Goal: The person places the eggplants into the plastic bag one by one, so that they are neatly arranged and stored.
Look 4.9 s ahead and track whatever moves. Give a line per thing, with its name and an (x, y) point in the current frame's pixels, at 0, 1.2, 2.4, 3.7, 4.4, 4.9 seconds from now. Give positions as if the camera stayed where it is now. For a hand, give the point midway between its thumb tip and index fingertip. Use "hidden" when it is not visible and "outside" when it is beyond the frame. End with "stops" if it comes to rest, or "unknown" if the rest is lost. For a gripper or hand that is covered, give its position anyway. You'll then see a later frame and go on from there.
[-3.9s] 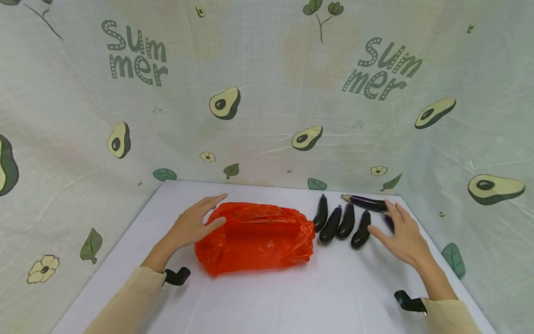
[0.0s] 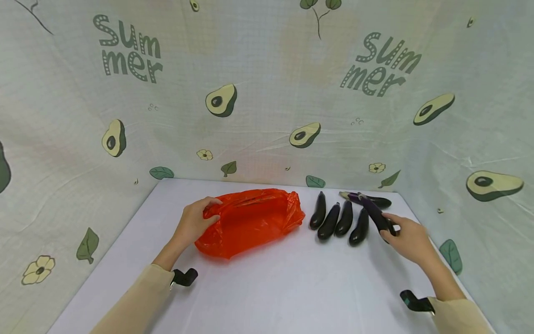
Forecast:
dark purple eggplant: (378, 216) (337, 210) (298, 215) (280, 207) stops
right hand: (388, 226) (347, 221) (303, 222) (284, 214) (287, 214) (288, 211)

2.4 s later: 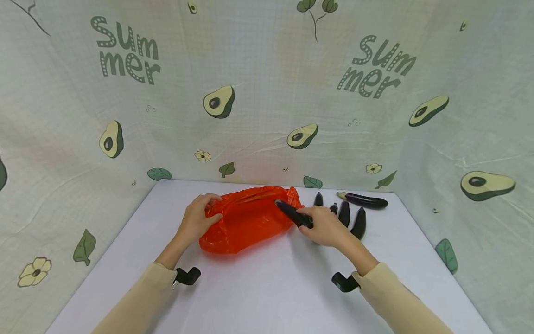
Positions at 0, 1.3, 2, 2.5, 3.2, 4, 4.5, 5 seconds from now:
dark purple eggplant: (295, 215) (278, 208) (279, 209) stops
right hand: (300, 222) (282, 214) (285, 215) (286, 212) (287, 210) (303, 208) (343, 216) (358, 225)

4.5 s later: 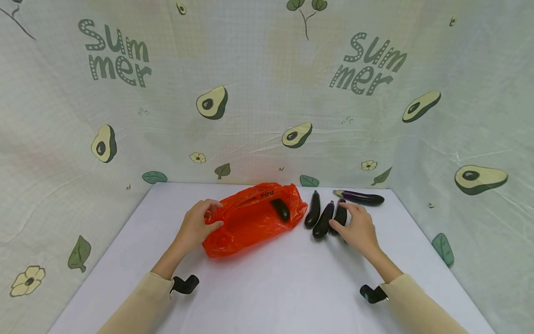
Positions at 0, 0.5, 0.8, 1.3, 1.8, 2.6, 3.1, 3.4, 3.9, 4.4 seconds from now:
dark purple eggplant: (355, 225) (355, 225) (355, 225) (360, 222) (362, 220) (365, 213) (343, 210) (328, 211) (301, 215) (286, 214)
right hand: (339, 214) (354, 223) (358, 226) (368, 229) (375, 230) (378, 224) (355, 221) (341, 222) (314, 226) (295, 221)

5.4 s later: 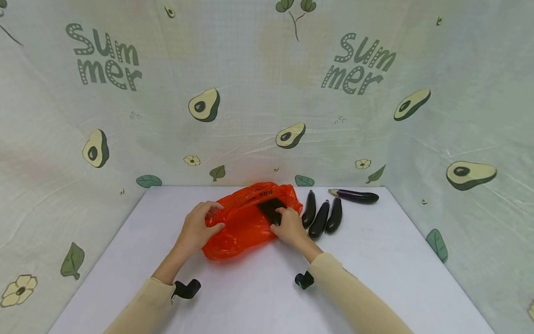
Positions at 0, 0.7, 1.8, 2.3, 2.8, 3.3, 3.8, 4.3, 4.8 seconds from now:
dark purple eggplant: (335, 215) (335, 215) (335, 215) (335, 215) (335, 215) (334, 215) (338, 215) (342, 216) (346, 215)
right hand: (274, 220) (275, 217) (288, 210) (322, 204) (341, 213) (340, 215) (345, 219) (352, 223) (358, 223)

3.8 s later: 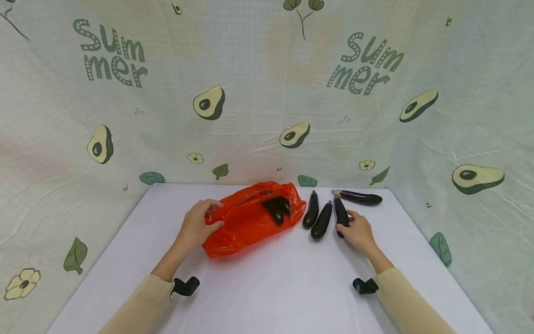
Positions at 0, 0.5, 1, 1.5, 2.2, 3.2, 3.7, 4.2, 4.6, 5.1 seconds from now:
dark purple eggplant: (342, 216) (346, 217) (351, 216) (342, 214) (309, 218) (271, 213) (267, 214) stops
right hand: (348, 220) (354, 224) (361, 225) (350, 223) (318, 226) (275, 219) (270, 221) (270, 224) (269, 222) (269, 220)

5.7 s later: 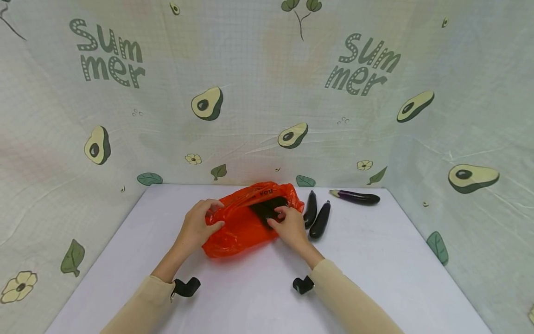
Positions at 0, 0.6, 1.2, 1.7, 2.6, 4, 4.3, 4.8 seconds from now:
right hand: (273, 217) (306, 213) (323, 221) (324, 224) (332, 227) (342, 229) (338, 226) (322, 225)

